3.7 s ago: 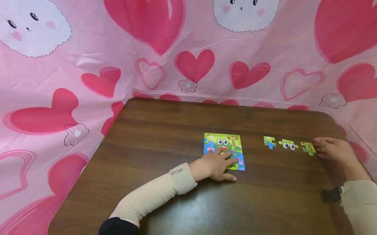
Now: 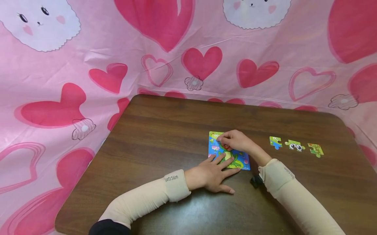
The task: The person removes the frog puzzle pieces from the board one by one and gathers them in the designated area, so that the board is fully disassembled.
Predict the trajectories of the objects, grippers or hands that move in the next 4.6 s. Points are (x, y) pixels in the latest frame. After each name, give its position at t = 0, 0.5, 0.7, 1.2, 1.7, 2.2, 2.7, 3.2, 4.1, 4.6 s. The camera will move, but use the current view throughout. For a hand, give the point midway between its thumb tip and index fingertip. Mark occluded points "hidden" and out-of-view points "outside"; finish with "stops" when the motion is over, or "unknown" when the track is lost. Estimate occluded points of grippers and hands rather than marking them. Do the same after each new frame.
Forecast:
blue puzzle piece with pink lotus: (215, 148) (215, 148) (215, 148) (215, 148) (216, 146) (216, 146) (219, 144) (232, 141) (272, 144) (286, 155)
right hand: (220, 144) (218, 140) (218, 140) (219, 141) (219, 141) (218, 142) (221, 141) (234, 135) (274, 139) (287, 150)

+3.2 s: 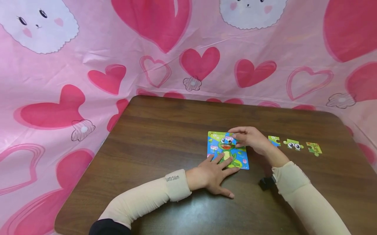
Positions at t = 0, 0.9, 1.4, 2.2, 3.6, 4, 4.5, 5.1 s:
blue puzzle piece with pink lotus: (231, 140) (270, 143) (283, 154) (278, 157) stops
right hand: (232, 135) (272, 138) (285, 149) (280, 151) (282, 144) (268, 140) (251, 138) (235, 139)

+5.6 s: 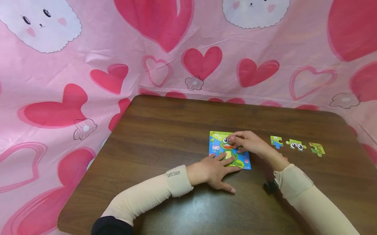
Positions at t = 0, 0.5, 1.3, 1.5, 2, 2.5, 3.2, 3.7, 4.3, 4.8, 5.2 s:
puzzle piece with frog's red mouth: (229, 148) (229, 147) (229, 147) (229, 147) (229, 146) (237, 141) (271, 141) (297, 154) (305, 162) stops
right hand: (230, 140) (227, 138) (230, 138) (230, 138) (229, 141) (239, 132) (276, 132) (302, 145) (307, 152) stops

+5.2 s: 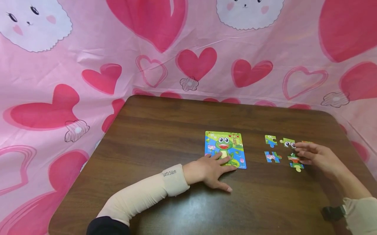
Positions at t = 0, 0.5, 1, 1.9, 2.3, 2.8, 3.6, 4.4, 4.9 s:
right hand: (297, 151) (297, 144) (276, 135) (243, 132) (236, 134) (235, 136) (234, 142) (232, 146) (233, 146)

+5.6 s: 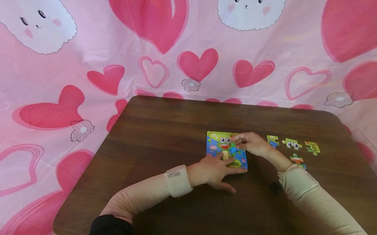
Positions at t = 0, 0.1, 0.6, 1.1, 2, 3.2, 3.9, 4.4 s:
blue and green edge puzzle piece: (237, 149) (237, 149) (237, 148) (244, 141) (284, 141) (320, 163) stops
right hand: (234, 145) (234, 146) (234, 143) (245, 136) (288, 137) (326, 158) (332, 157) (330, 153)

